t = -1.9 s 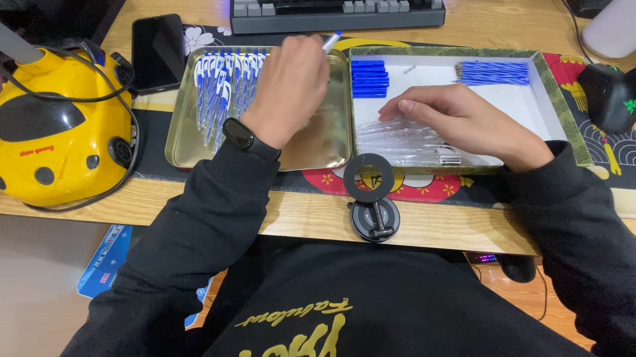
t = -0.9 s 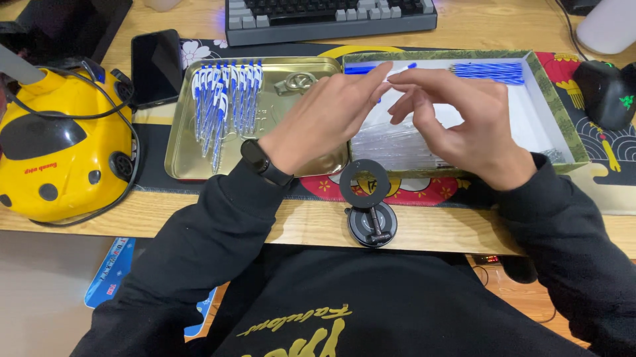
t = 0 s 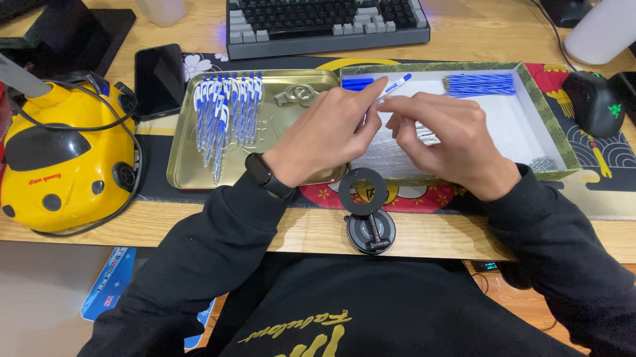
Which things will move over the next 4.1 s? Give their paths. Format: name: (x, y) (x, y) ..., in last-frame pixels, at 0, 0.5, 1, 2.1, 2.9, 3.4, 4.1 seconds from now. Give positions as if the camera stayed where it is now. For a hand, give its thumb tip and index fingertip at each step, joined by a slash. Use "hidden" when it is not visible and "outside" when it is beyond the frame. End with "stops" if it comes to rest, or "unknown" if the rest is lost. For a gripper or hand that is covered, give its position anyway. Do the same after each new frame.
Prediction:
clear pen with white clip: (385, 92) (392, 97) (387, 94) (395, 109) (355, 47) (308, 56) (327, 63)
blue pen plunger: (406, 77) (415, 83) (406, 82) hidden (396, 105) (356, 119) (345, 114)
left hand: (375, 114)/(388, 82) (378, 122)/(397, 79) (367, 114)/(389, 94) (381, 116)/(399, 100) (352, 58)/(369, 26) (318, 42)/(325, 37) (334, 58)/(350, 29)
right hand: (404, 113)/(381, 107) (402, 120)/(381, 117) (404, 115)/(390, 121) (408, 75)/(434, 127) (393, 97)/(398, 103) (354, 124)/(358, 117) (356, 116)/(351, 118)

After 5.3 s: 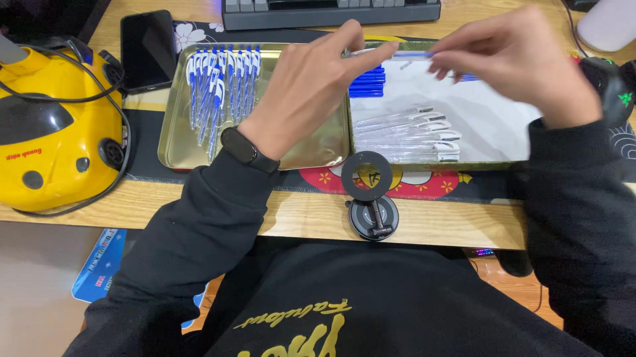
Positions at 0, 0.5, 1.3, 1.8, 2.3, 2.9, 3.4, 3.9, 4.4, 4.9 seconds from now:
blue ink refill: (409, 55) (481, 79) (471, 81) (471, 80) (477, 76) (489, 80) stops
left hand: (342, 55)/(389, 37) (336, 60)/(385, 34) (338, 57)/(382, 25) (346, 57)/(382, 30) (345, 57)/(380, 27) (343, 55)/(374, 27) (344, 47)/(372, 20) (344, 47)/(376, 17) (347, 50)/(377, 20) (348, 56)/(383, 27)
right hand: (432, 59)/(430, 63) (515, 71)/(517, 67) (495, 90)/(486, 85) (478, 87)/(480, 89) (500, 85)/(496, 91) (504, 81)/(505, 86) (406, 90)/(412, 87) (383, 105)/(387, 107) (428, 67)/(420, 65) (414, 77)/(408, 77)

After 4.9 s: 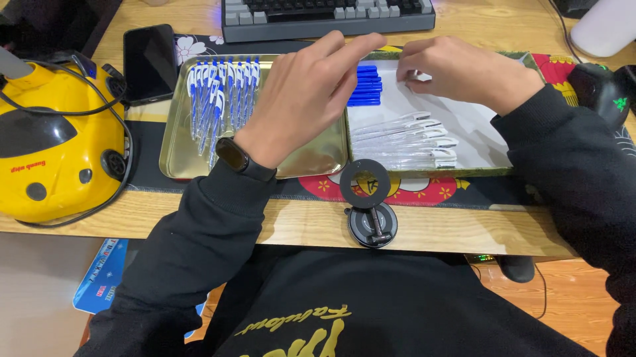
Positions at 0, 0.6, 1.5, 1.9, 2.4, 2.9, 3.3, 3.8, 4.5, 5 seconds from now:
clear pen with white clip: hidden hidden hidden hidden (384, 95) (363, 70) (400, 100) (398, 123) (391, 124) hidden
small metal spring: (403, 77) (487, 132) (522, 142) (522, 141) hidden hidden hidden hidden hidden hidden
left hand: (345, 65)/(378, 37) (349, 69)/(381, 42) (348, 66)/(379, 42) (349, 73)/(378, 49) (374, 101)/(381, 92) (379, 72)/(382, 87) (367, 106)/(367, 101) (362, 89)/(362, 90) (273, 70)/(255, 60) (257, 89)/(234, 84)
right hand: (411, 84)/(405, 84) (495, 138)/(487, 136) (524, 151)/(533, 151) (520, 145)/(533, 147) (417, 102)/(405, 74) (382, 111)/(387, 123) (445, 108)/(434, 109) (454, 127)/(434, 120) (415, 137)/(390, 124) (413, 134)/(390, 128)

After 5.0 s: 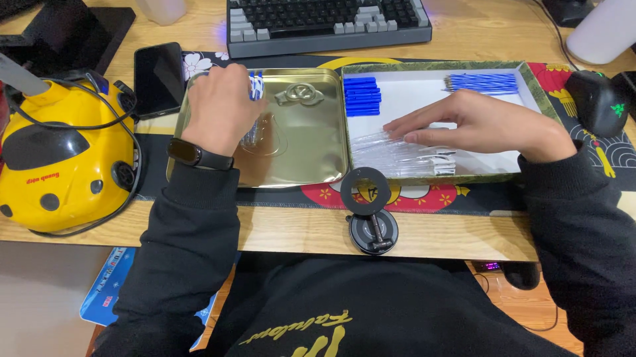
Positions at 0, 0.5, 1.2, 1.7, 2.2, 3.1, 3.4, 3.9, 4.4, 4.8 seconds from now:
clear pen with white clip: hidden (264, 100) (326, 78) (367, 111) (352, 97) (366, 91) (367, 90) (383, 94) (385, 100) hidden
blue pen plunger: hidden (268, 74) (365, 45) (375, 59) (385, 75) (387, 74) (386, 67) (414, 76) (417, 82) (430, 51)
left hand: (261, 102)/(239, 98) (258, 108)/(244, 101) (331, 90)/(329, 90) (359, 123)/(382, 97) (362, 98)/(368, 82) (356, 103)/(372, 78) (356, 112)/(373, 70) (362, 106)/(394, 76) (379, 111)/(400, 74) (349, 98)/(390, 61)
right hand: (411, 143)/(390, 137) (409, 143)/(388, 140) (409, 105)/(390, 93) (406, 90)/(397, 97) (386, 100)/(367, 88) (370, 129)/(356, 129) (368, 129)/(368, 136) (419, 66)/(423, 105) (427, 60)/(442, 109) (447, 49)/(432, 64)

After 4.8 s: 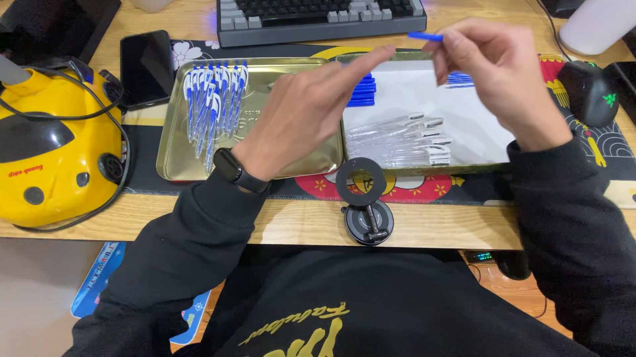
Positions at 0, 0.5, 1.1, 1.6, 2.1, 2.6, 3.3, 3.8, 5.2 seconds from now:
clear pen with white clip: hidden hidden hidden (369, 82) (352, 91) (347, 80) hidden hidden hidden
blue pen plunger: (426, 37) (349, 67) (347, 68) (358, 65) stops
blue ink refill: hidden hidden hidden hidden (373, 102) (401, 70) (477, 95) (475, 86) (477, 82)
left hand: (344, 86)/(385, 46) (347, 86)/(378, 50) (356, 90)/(384, 58) (352, 98)/(364, 87) (350, 92)/(377, 90) (335, 92)/(373, 71) (330, 92)/(368, 72) (327, 95)/(367, 73) (336, 98)/(369, 76)
right hand: (443, 35)/(428, 51) (374, 62)/(370, 64) (365, 64)/(361, 64) (383, 79)/(377, 93) (371, 115)/(371, 109) (434, 64)/(431, 67) (494, 85)/(495, 77) (484, 85)/(478, 81) (429, 109)/(431, 89)

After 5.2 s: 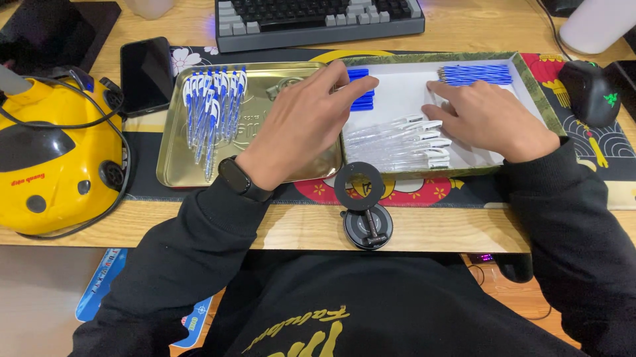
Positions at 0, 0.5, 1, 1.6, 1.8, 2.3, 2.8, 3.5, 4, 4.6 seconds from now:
clear pen with white clip: hidden hidden hidden hidden hidden (372, 105) (360, 99) (387, 112) (401, 120) (409, 127)
left hand: (335, 102)/(368, 80) (336, 102)/(366, 80) (334, 101)/(366, 78) (341, 106)/(370, 84) (340, 103)/(372, 85) (359, 100)/(372, 99) (371, 91)/(373, 104) (394, 118)/(382, 114) (411, 124)/(399, 122) (421, 132)/(412, 131)
right hand: (429, 111)/(431, 91) (433, 107)/(433, 85) (440, 101)/(438, 86) (489, 85)/(493, 104) (490, 85)/(492, 99) (391, 106)/(381, 97) (384, 123)/(376, 114) (529, 134)/(517, 138) (537, 142)/(525, 152) (528, 141)/(514, 150)

